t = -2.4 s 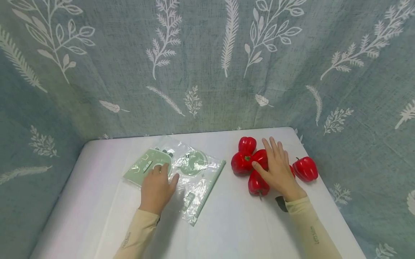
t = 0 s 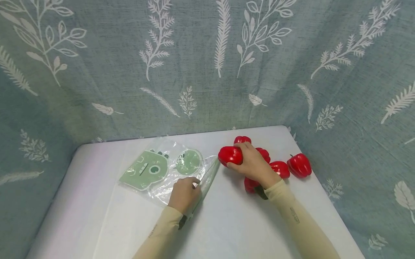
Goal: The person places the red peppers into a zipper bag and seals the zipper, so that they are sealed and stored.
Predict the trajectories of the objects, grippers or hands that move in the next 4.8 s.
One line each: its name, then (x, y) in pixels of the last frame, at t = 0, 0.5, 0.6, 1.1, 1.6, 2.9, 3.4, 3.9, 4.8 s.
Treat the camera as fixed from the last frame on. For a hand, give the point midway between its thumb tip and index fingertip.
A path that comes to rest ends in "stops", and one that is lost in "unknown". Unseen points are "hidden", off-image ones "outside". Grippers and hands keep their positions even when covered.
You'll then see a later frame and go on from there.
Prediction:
red bell pepper: (230, 156) (228, 158) (227, 158) (226, 164) (220, 168) (208, 178) (207, 180) (204, 179) (199, 182)
left hand: (193, 184) (192, 185) (191, 187) (189, 192) (190, 185) (192, 176) (193, 176) (193, 174) (193, 172)
right hand: (227, 157) (227, 157) (227, 156) (227, 163) (223, 168) (208, 174) (208, 177) (205, 177) (194, 177)

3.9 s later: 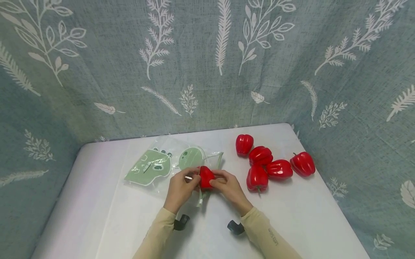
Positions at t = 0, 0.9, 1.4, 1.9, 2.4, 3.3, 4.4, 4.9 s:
red bell pepper: (257, 178) (257, 178) (257, 178) (257, 178) (254, 179) (249, 180) (249, 183) (241, 187)
right hand: (206, 176) (196, 176) (194, 180) (206, 169) (231, 162) (251, 170) (249, 180) (242, 182)

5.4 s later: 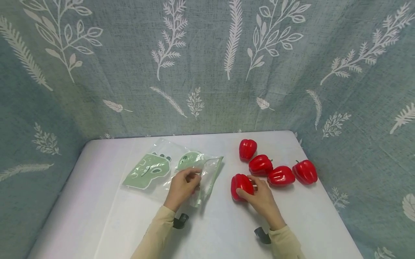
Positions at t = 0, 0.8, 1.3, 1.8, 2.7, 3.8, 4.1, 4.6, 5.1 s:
red bell pepper: (242, 188) (228, 187) (221, 180) (210, 181) (207, 178) (190, 176) (186, 176) (183, 172) (183, 172)
right hand: (238, 184) (225, 183) (220, 177) (209, 176) (208, 177) (197, 183) (195, 185) (198, 182) (207, 180)

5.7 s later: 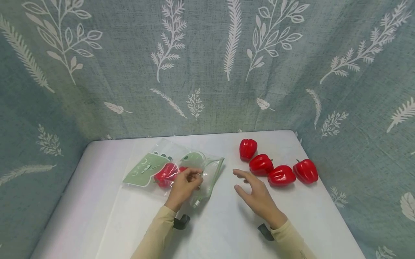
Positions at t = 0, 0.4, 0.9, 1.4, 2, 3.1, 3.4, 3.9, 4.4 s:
red bell pepper: (281, 176) (281, 176) (281, 176) (279, 176) (280, 177) (277, 181) (276, 182) (268, 180) (254, 182)
right hand: (228, 179) (249, 177) (263, 174) (267, 175) (272, 179) (273, 182) (271, 182) (264, 179) (253, 179)

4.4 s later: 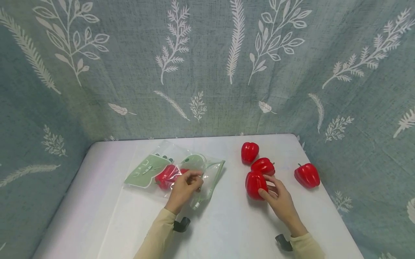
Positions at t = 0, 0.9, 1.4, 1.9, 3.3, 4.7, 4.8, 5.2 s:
red bell pepper: (167, 177) (167, 177) (167, 177) (167, 177) (167, 177) (159, 177) (157, 177) hidden
red bell pepper: (184, 174) (184, 174) (184, 174) (184, 174) (184, 174) (171, 181) (169, 181) (165, 182)
red bell pepper: (256, 185) (243, 179) (232, 178) (219, 177) (208, 183) (199, 189) (199, 190) (183, 177)
right hand: (255, 182) (244, 176) (233, 175) (220, 174) (209, 179) (198, 185) (197, 185) (194, 188)

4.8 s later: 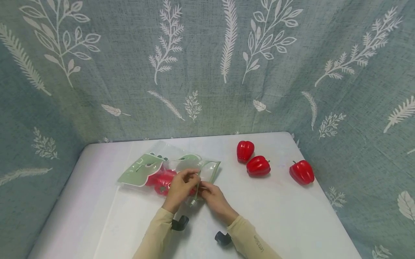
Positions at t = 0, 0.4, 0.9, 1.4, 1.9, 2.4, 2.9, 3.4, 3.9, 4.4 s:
red bell pepper: (195, 190) (178, 177) (174, 176) stops
right hand: (193, 185) (190, 188) (189, 187) (202, 179) (222, 169) (248, 160) (267, 158) (289, 154) (297, 162) (296, 169)

